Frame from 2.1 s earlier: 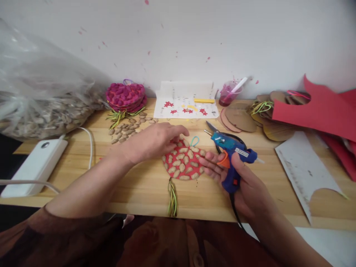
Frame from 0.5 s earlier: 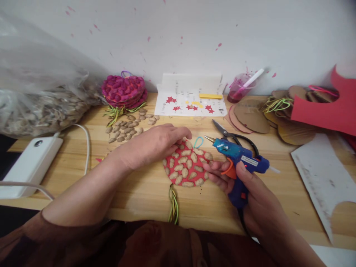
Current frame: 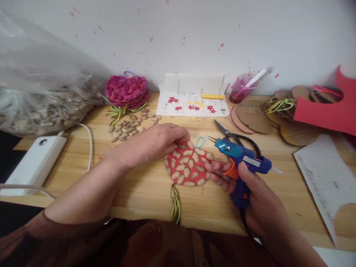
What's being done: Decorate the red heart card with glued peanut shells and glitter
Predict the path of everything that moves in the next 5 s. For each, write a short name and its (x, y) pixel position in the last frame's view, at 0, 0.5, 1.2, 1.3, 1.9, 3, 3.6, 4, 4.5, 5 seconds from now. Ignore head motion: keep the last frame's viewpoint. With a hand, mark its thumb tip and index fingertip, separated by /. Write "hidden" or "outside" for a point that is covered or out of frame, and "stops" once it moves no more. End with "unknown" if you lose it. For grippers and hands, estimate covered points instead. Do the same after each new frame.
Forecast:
blue hot glue gun: (242, 158) (242, 158) (241, 158) (241, 158) (240, 159) (264, 177) (264, 177) (265, 178) (263, 178) (274, 178)
left hand: (176, 142)/(186, 144) (181, 141)/(178, 140) (183, 145)/(178, 141) (183, 145)/(178, 142) (183, 145)/(178, 143) (173, 160)/(184, 151) (171, 157)/(183, 152) (172, 156)/(184, 152) (169, 154)/(184, 147) (203, 165)/(200, 165)
right hand: (239, 160)/(224, 165) (240, 162)/(224, 166) (238, 162)/(225, 165) (237, 162)/(226, 165) (237, 162)/(225, 167) (264, 179)/(244, 183) (263, 181)/(243, 185) (263, 183)/(243, 186) (262, 182)/(243, 186) (271, 183)/(250, 185)

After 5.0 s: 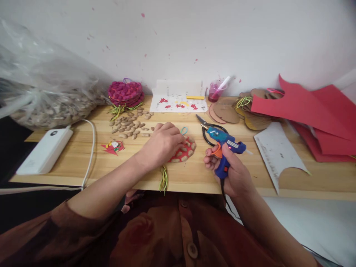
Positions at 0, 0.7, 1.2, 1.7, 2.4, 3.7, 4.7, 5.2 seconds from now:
blue hot glue gun: (226, 142) (227, 142) (235, 159) (229, 185) (222, 187) (222, 185) (215, 195) (215, 194)
peanut shell: hidden hidden (181, 147) (169, 164) (166, 168) (166, 167) (161, 161) (161, 162)
left hand: (185, 144)/(184, 145) (190, 142)/(187, 144) (183, 147)/(180, 151) (168, 168)/(169, 168) (164, 172)/(167, 171) (164, 170)/(166, 170) (159, 166)/(164, 164) (158, 168)/(165, 163)
right hand: (223, 144)/(215, 151) (224, 144)/(215, 151) (231, 166)/(214, 171) (217, 198)/(208, 196) (209, 199)/(203, 203) (207, 195)/(207, 208) (200, 205)/(200, 209) (200, 204)/(201, 209)

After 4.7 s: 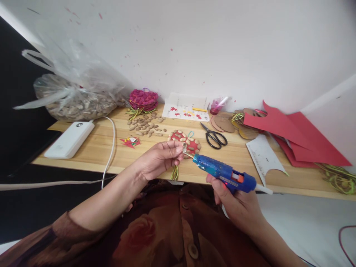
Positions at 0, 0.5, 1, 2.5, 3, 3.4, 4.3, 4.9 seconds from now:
blue hot glue gun: (222, 173) (221, 173) (223, 173) (225, 141) stops
left hand: (185, 149)/(184, 151) (185, 150)/(185, 151) (185, 150)/(184, 151) (194, 141)/(193, 144) (195, 144)/(194, 145) (194, 144)/(193, 146) (191, 138)/(194, 141) (194, 141)/(194, 145)
right hand: (212, 179)/(211, 185) (211, 179)/(211, 186) (213, 180)/(213, 187) (225, 139)/(215, 147) (223, 139)/(213, 147) stops

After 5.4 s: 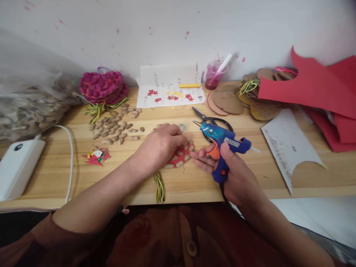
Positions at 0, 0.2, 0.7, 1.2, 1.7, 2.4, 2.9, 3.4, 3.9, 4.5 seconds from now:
blue hot glue gun: (225, 140) (225, 140) (225, 140) (224, 140) (223, 140) (224, 140) (222, 140) (224, 143) (229, 144) (230, 145)
red heart card with peanut shells and tassel: (176, 152) (176, 152) (176, 152) (176, 152) (176, 152) (176, 152) (176, 152) (172, 147) (172, 157) (168, 153)
left hand: (182, 143)/(185, 147) (176, 138)/(184, 140) (176, 157)/(187, 147) (178, 159)/(188, 148) (174, 153)/(187, 144) (180, 161)/(190, 149) (181, 161)/(188, 148) (167, 152)/(176, 143) (176, 155)/(179, 155) (177, 153)/(177, 153)

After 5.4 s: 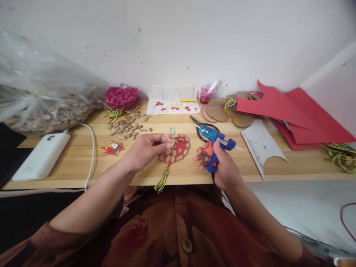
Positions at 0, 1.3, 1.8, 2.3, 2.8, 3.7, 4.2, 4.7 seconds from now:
blue hot glue gun: (216, 139) (219, 160) (218, 170) (216, 182) (214, 181) (215, 178) (211, 180) (211, 186)
peanut shell: (174, 145) (173, 165) (168, 163) (170, 166) (168, 166) (168, 167) (168, 167) (163, 162)
left hand: (176, 146)/(172, 146) (173, 169)/(170, 167) (168, 167)/(166, 166) (169, 171)/(166, 168) (167, 171)/(165, 168) (166, 172)/(166, 169) (166, 172)/(165, 170) (162, 166)/(159, 167)
right hand: (216, 140)/(205, 148) (215, 164)/(205, 173) (210, 181)/(200, 184) (209, 194)/(203, 197) (205, 192)/(202, 197) (205, 190)/(203, 196) (203, 190)/(202, 197) (202, 198)/(202, 204)

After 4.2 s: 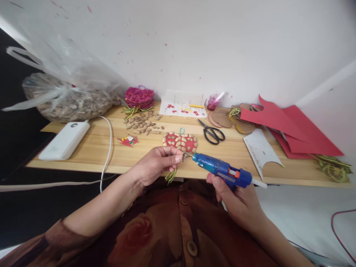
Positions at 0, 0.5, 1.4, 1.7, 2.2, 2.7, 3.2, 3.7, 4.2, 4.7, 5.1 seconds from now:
blue hot glue gun: (220, 169) (220, 174) (219, 174) (219, 174) (219, 170) (226, 138) (220, 136) stops
left hand: (184, 159)/(180, 160) (182, 153)/(176, 156) (183, 154)/(177, 157) (183, 154)/(177, 158) (184, 150)/(179, 154) (187, 139)/(189, 141) (188, 141)/(188, 143) (187, 142)/(189, 143) (188, 143)/(189, 144) (186, 139)/(193, 139) (184, 146)/(192, 140)
right hand: (214, 177)/(212, 184) (213, 183)/(212, 190) (213, 182)/(214, 191) (213, 181)/(215, 191) (212, 175)/(212, 181) (230, 136)/(217, 145) (222, 134)/(211, 142) stops

